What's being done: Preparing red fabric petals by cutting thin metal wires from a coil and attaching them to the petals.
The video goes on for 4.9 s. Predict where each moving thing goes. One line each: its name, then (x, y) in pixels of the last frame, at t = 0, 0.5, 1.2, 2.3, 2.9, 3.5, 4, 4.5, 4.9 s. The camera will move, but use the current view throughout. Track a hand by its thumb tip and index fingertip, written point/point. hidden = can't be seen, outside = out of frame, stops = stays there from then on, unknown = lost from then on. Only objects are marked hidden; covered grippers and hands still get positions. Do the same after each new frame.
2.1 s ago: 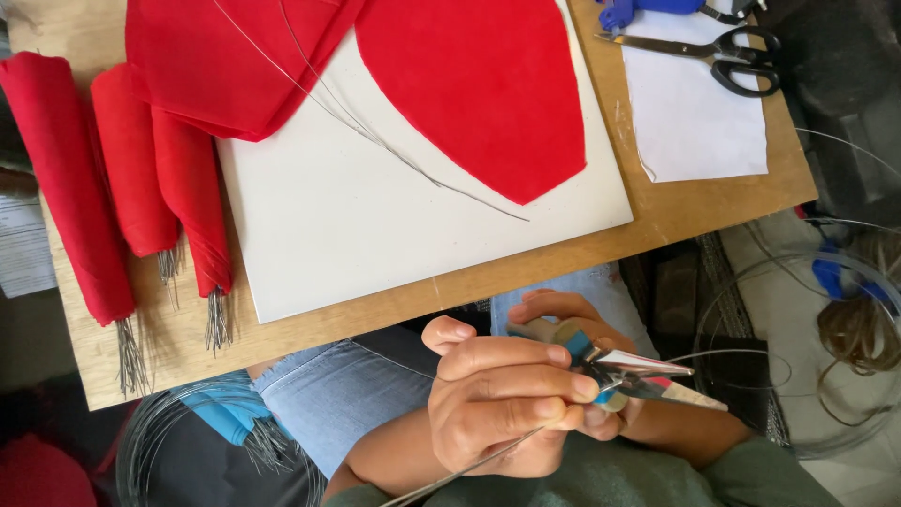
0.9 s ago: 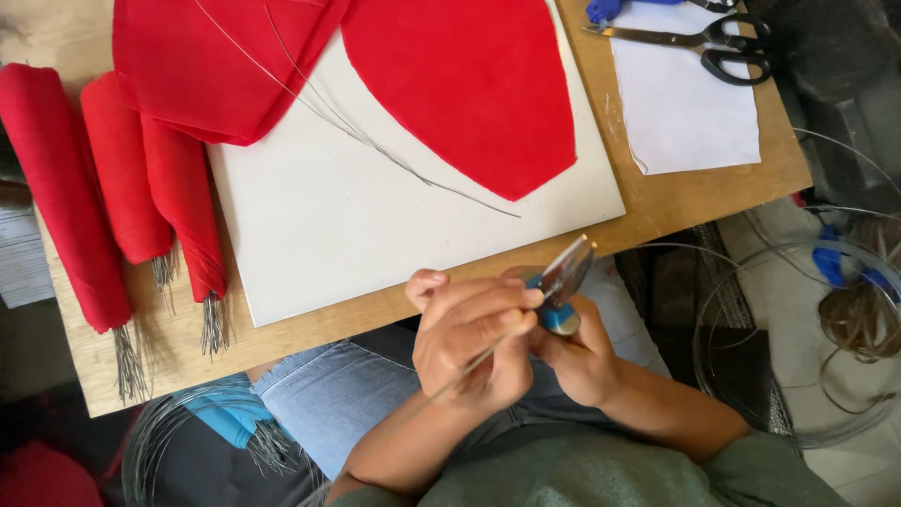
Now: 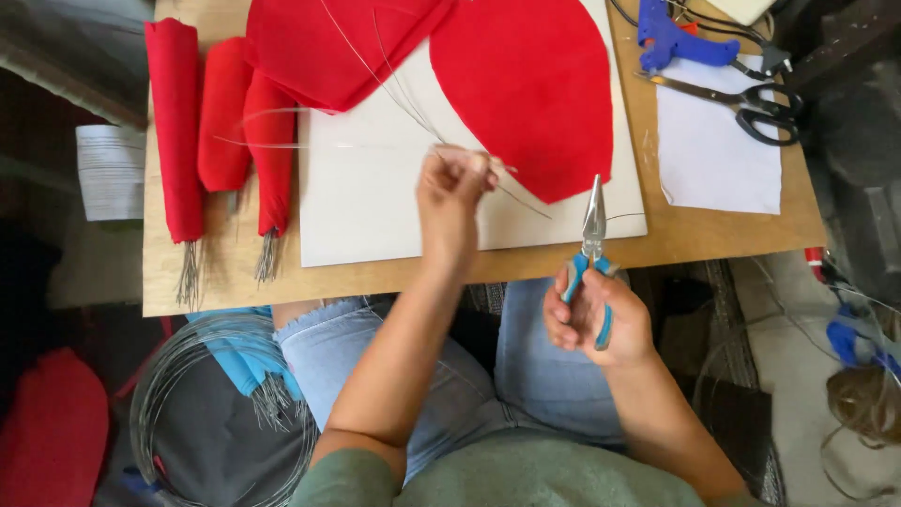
blue-handled needle-nose pliers: (591, 258) (537, 302) (811, 260) (677, 137) stops
straight thin metal wire: (338, 146) (531, 75) stops
slightly curved thin metal wire: (331, 113) (516, 82) stops
long thin metal wire: (676, 221) (676, 221) (595, 147) (534, 218) (517, 225) (505, 208) (505, 202) stops
left hand: (486, 158)/(476, 163) (546, 257)/(571, 203) (455, 72)/(480, 67) (475, 57)/(501, 50) (465, 51)/(481, 45) (487, 65)/(496, 43) (492, 86)/(497, 39) (503, 107)/(502, 31) (485, 73)/(488, 30)
right hand: (590, 273)/(557, 285) (548, 325)/(518, 346) (770, 287)/(794, 249) (509, 144)/(486, 153) (501, 171)/(482, 183) (502, 179)/(480, 191) (504, 178)/(485, 189) (507, 173)/(488, 184) (503, 180)/(482, 189)

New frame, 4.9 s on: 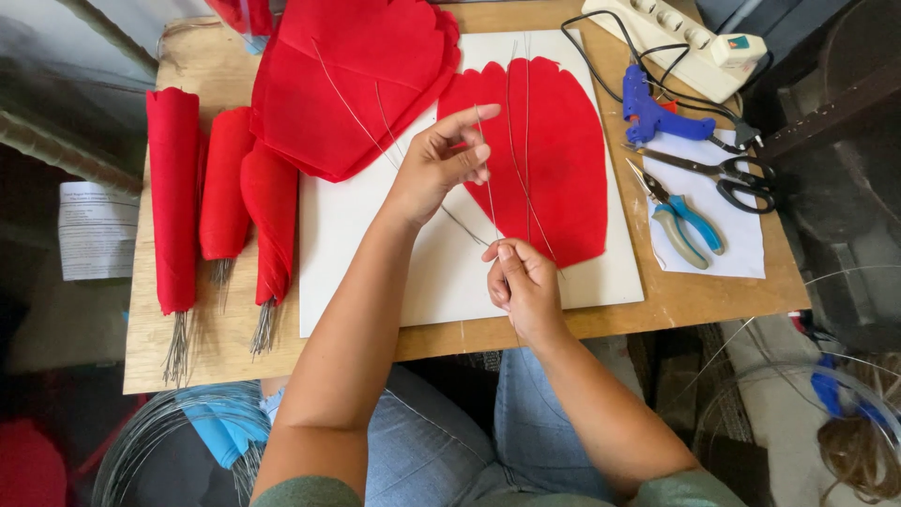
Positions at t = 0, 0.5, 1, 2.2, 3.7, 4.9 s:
long thin metal wire: (504, 261) (491, 263) (493, 262) (484, 245) (484, 219) (497, 220)
left hand: (489, 150)/(491, 110) (458, 124)/(474, 117) (450, 122)/(467, 128) (468, 137)/(473, 117) (463, 134)/(465, 125) (493, 166)/(494, 148)
right hand: (505, 246)/(484, 254) (490, 251)/(471, 260) (492, 253)/(473, 264) (489, 251)/(475, 268) (495, 253)/(480, 268) (513, 281)/(496, 288)

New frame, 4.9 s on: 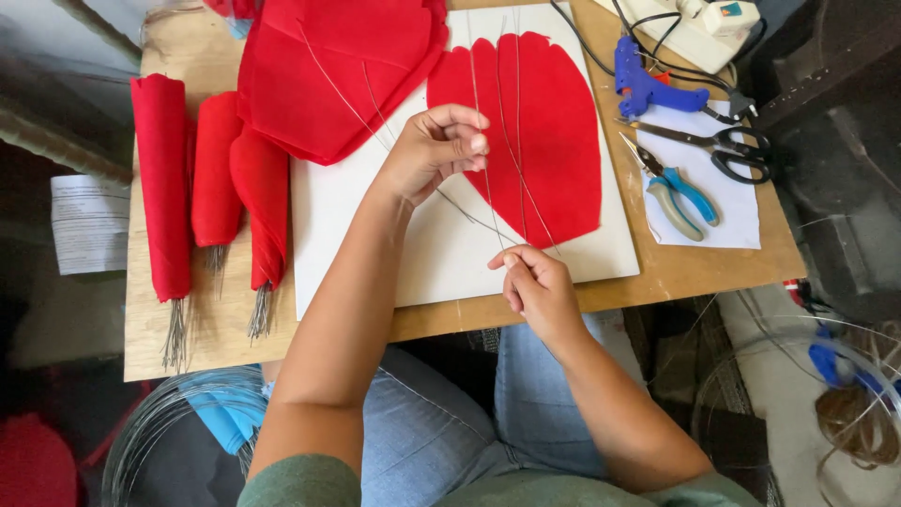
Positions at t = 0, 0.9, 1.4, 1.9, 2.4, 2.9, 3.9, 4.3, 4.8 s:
long thin metal wire: (490, 197) (508, 201) (494, 209) (479, 216) (487, 228) (518, 217) (518, 209) (523, 215) (620, 216)
left hand: (484, 142)/(484, 124) (501, 163)/(502, 116) (469, 133)/(464, 83) (431, 131)/(430, 77) (423, 104)/(415, 81) (513, 180)/(522, 166) (506, 168)/(512, 145) (490, 150)/(493, 119) (511, 128)/(508, 121)
right hand: (508, 258)/(491, 265) (519, 230)/(505, 253) (514, 263)/(503, 285) (522, 312)/(510, 331) (532, 328)/(518, 348) (525, 248)/(504, 244) (534, 255)/(515, 234) (545, 273)/(527, 257) (642, 292)/(625, 269)

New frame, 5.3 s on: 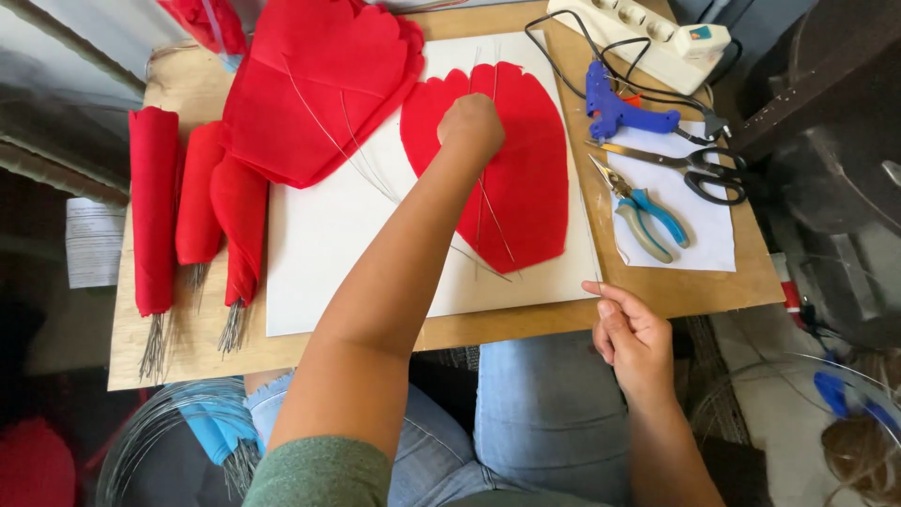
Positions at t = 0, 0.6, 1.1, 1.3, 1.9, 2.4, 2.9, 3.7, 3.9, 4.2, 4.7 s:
straight thin metal wire: (481, 190) (481, 190) (481, 190) (490, 165) (520, 57) (551, 163) (476, 196) (432, 210) stops
long thin metal wire: (591, 239) (598, 250) (604, 257) (599, 258) (587, 231) (609, 233) (539, 233) (504, 222) (503, 226) (502, 224) (466, 259)
left hand: (485, 137)/(487, 127) (480, 204)/(458, 187) (469, 194)/(473, 186) (478, 122)/(482, 139) (495, 106)/(500, 96) (544, 84)/(546, 99) (474, 165)/(485, 135) (418, 140)/(434, 130) (419, 142)/(436, 135) (419, 142)/(435, 137) (411, 141)/(427, 137)
right hand: (605, 304)/(588, 284) (610, 309)/(593, 289) (616, 320)/(599, 299) (610, 321)/(594, 299) (604, 302)/(585, 284) (604, 297)/(592, 298) (527, 321)/(525, 314) (507, 329)/(508, 328) (508, 329)/(508, 328) (507, 328)/(507, 327) (517, 355)/(514, 325)

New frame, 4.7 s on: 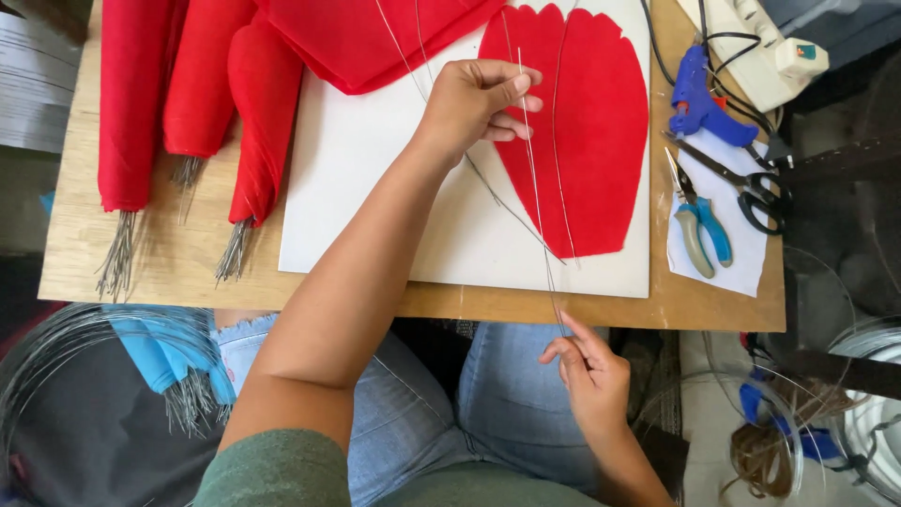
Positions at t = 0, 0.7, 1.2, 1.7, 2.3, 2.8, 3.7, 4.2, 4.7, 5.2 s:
straight thin metal wire: (535, 176) (532, 179) (531, 180) (536, 173) (553, 179) (553, 183) (541, 170) (548, 158) (585, 124) (573, 135)
long thin metal wire: (542, 232) (542, 235) (538, 236) (540, 237) (566, 241) (563, 234) (548, 225) (549, 200) (580, 186) (580, 179)
left hand: (527, 77)/(538, 77) (515, 74)/(524, 76) (524, 88)/(516, 68) (539, 99)/(543, 98) (552, 98)/(556, 96) (550, 97)/(553, 97) (541, 93)/(543, 90) (544, 96)/(549, 89) (568, 177)/(582, 165) (576, 154)/(580, 148)
right hand: (564, 343)/(566, 312) (566, 371)/(568, 341) (558, 371)/(562, 345) (547, 390)/(538, 351) (563, 42)/(540, 18) (554, 62)/(536, 43) (537, 159)/(538, 153) (541, 147)/(542, 143) (581, 90)/(584, 87) (580, 186)/(580, 181)

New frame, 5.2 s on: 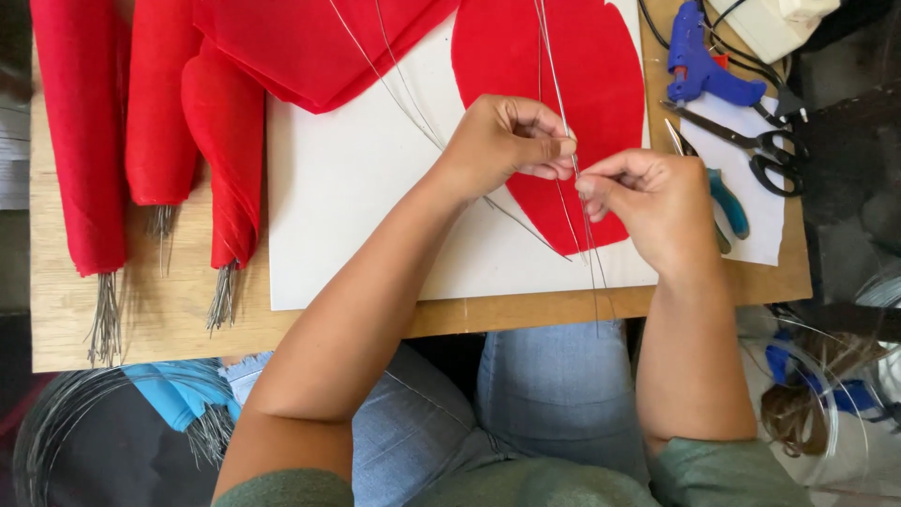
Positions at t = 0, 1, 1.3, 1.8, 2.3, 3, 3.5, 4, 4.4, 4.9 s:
blue-handled needle-nose pliers: (712, 186) (712, 186) (712, 186) (712, 186) (712, 186) (712, 186) (712, 186) (712, 186) (707, 180) (667, 406)
straight thin metal wire: (566, 130) (600, 120) (583, 123) (574, 121) (561, 124) (606, 124) (618, 114) (398, 158) (391, 215) (376, 201)
long thin metal wire: (579, 176) (594, 171) (583, 173) (581, 178) (569, 180) (601, 179) (621, 162) (468, 206) (462, 237) (453, 213)
left hand: (571, 150)/(574, 143) (586, 186)/(594, 175) (577, 171)/(585, 164) (577, 161)/(578, 150) (567, 159)/(567, 151) (600, 210)/(598, 201) (624, 232)/(625, 234) (626, 298)/(612, 300) (588, 286)/(573, 297) (609, 258)/(596, 272)
right hand: (579, 183)/(579, 178) (592, 114)/(597, 116) (576, 98)/(579, 95) (585, 194)/(584, 179) (575, 194)/(568, 184) (603, 147)/(605, 143) (611, 169)/(616, 165) (635, 315)/(639, 306) (686, 196)/(723, 199) (664, 441)/(633, 424)

